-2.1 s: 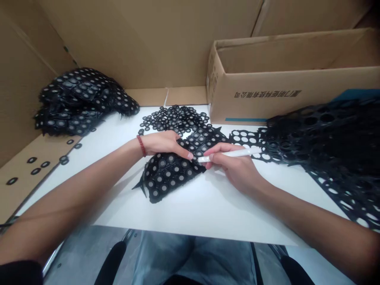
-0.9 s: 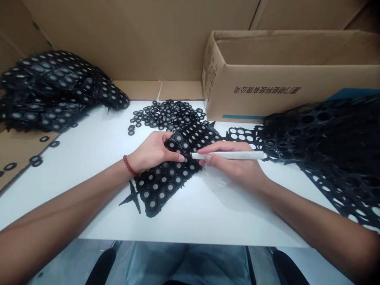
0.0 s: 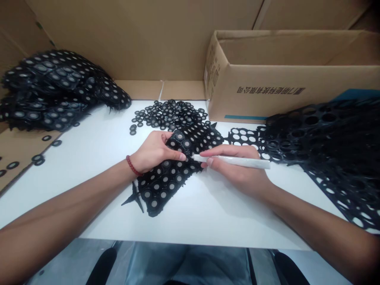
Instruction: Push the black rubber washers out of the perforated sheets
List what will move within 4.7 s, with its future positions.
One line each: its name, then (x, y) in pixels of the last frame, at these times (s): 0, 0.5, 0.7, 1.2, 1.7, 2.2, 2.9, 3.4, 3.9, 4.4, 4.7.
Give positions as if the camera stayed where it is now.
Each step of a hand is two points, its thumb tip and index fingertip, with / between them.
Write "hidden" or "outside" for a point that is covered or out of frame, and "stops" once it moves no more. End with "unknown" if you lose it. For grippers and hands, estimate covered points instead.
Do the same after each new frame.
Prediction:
white pen-shaped tool: (232, 161) (232, 152) (233, 154) (227, 156) (230, 161) (225, 172) (236, 149) (236, 146) (232, 147) (228, 155) (235, 144)
black rubber sheet of washers: (176, 167) (172, 167) (171, 169) (172, 169) (172, 169) (171, 172) (173, 168) (170, 173) stops
left hand: (187, 160)/(180, 151) (184, 164)/(182, 153) (187, 162)/(185, 151) (191, 161)/(185, 147) (190, 158)/(182, 147) (192, 160)/(181, 148) (194, 153)/(186, 143) (195, 157)/(189, 145) (194, 157)/(187, 146) (195, 156)/(185, 147) (193, 154)/(187, 144)
right hand: (207, 160)/(200, 158) (211, 158)/(205, 156) (212, 158)/(207, 156) (208, 159)/(200, 155) (209, 161)/(201, 159) (208, 169)/(196, 166) (216, 152)/(210, 150) (217, 149)/(212, 145) (214, 152)/(209, 149) (209, 157)/(206, 157) (217, 149)/(213, 147)

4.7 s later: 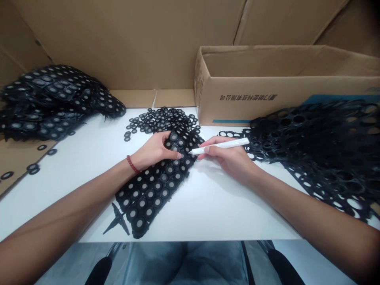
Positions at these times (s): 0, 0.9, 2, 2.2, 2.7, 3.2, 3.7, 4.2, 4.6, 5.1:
white pen-shaped tool: (219, 146) (221, 145) (227, 141) (230, 139) (242, 137) (240, 147) (234, 157) (243, 142) (249, 146) (253, 148)
left hand: (183, 157)/(178, 147) (187, 152)/(177, 145) (184, 152)/(178, 140) (181, 153)/(179, 141) (193, 152)/(187, 143) (191, 156)/(174, 154) (195, 155)/(179, 155) (193, 149)/(181, 150) (195, 149)/(184, 150) (196, 150)/(188, 151)
right hand: (204, 151)/(201, 149) (205, 148)/(202, 147) (211, 145)/(210, 142) (216, 140)/(215, 137) (220, 141)/(218, 140) (214, 150)/(211, 150) (212, 156)/(210, 159) (221, 145)/(221, 145) stops

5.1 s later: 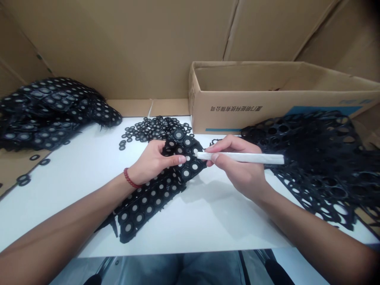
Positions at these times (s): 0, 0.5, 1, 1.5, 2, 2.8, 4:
white pen-shaped tool: (239, 158) (239, 158) (240, 161) (232, 165) (236, 153) (225, 165) (240, 156)
left hand: (187, 160)/(180, 160) (187, 159)/(180, 159) (186, 159)/(180, 158) (189, 162)/(179, 164) (188, 159)/(176, 162) (193, 163)/(189, 157) (190, 160)/(188, 157)
right hand: (212, 156)/(211, 157) (213, 157)/(212, 157) (213, 158)/(213, 159) (209, 164)/(208, 169) (213, 153)/(212, 153) (204, 157)/(200, 162) (213, 157)/(212, 156)

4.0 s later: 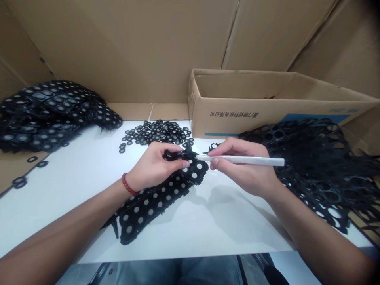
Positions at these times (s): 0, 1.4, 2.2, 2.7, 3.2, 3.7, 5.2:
white pen-shaped tool: (239, 160) (228, 151) (186, 194) (188, 200) (191, 183) (196, 182) (195, 198)
black rubber sheet of washers: (160, 192) (182, 175) (172, 177) (173, 177) (174, 176) (172, 171) (171, 173)
left hand: (191, 164)/(189, 161) (161, 186)/(158, 163) (144, 217)/(154, 198) (145, 221)/(152, 212) (146, 219)/(150, 215) (146, 202)/(155, 195) (148, 201)/(154, 194)
right hand: (213, 161)/(212, 160) (214, 146)/(219, 145) (169, 199)/(170, 202) (167, 205)/(168, 211) (178, 180)/(178, 186) (180, 178)/(180, 181) (177, 200)/(170, 199)

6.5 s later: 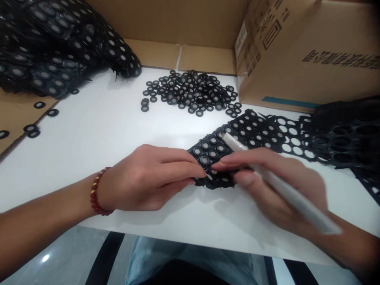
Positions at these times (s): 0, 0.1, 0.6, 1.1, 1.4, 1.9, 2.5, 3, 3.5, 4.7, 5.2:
white pen-shaped tool: (276, 181) (249, 192) (252, 179) (251, 179) (252, 178) (252, 171) (257, 174) (264, 172) (322, 172) (339, 157) (340, 160)
black rubber sheet of washers: (229, 149) (229, 148) (233, 144) (235, 142) (240, 146) (253, 137) (245, 142) (243, 138) (232, 146) (229, 149) (229, 149)
black rubber washer: hidden hidden (189, 158) (81, 72) (66, 96) (45, 131) stops
left hand: (189, 179)/(209, 182) (190, 179)/(206, 180) (189, 166)/(191, 166) (81, 64)/(74, 64) (74, 74)/(44, 69) (213, 151)/(215, 154) (225, 170)/(223, 156) (236, 173)/(213, 188) (220, 168)/(206, 173) (226, 178)/(207, 185) (225, 179)/(206, 184)
right hand: (233, 174)/(223, 162) (217, 192)/(209, 174) (222, 167)/(216, 168) (221, 169)/(221, 165) (227, 167)/(222, 170) (228, 166)/(224, 160) (233, 166)/(230, 162) (246, 162)/(241, 155) (288, 160)/(262, 135) (352, 130)/(274, 160) (335, 138)/(274, 161)

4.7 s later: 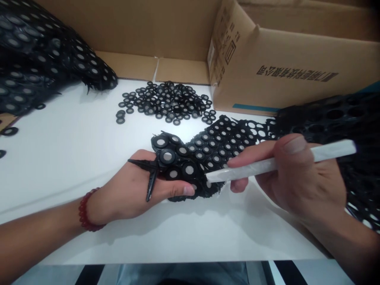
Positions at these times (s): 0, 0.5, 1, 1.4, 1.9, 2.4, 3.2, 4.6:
white pen-shaped tool: (279, 162) (280, 165) (273, 169) (256, 170) (264, 184) (285, 162) (271, 142) (273, 166)
black rubber sheet of washers: (199, 158) (199, 159) (199, 157) (201, 157) (204, 150) (201, 148) (193, 153) (188, 153)
left hand: (197, 188)/(180, 197) (197, 189)/(179, 196) (194, 186)/(183, 192) (188, 186)/(178, 186) (185, 166)/(174, 180) (182, 159)/(171, 174) (169, 163)/(171, 156) (178, 176)/(180, 168)
right hand: (284, 138)/(234, 167) (275, 145)/(234, 168) (253, 145)/(227, 171) (235, 146)/(216, 176) (242, 163)/(221, 169) (283, 137)/(245, 157) (260, 128)/(236, 128) (228, 164)/(224, 164)

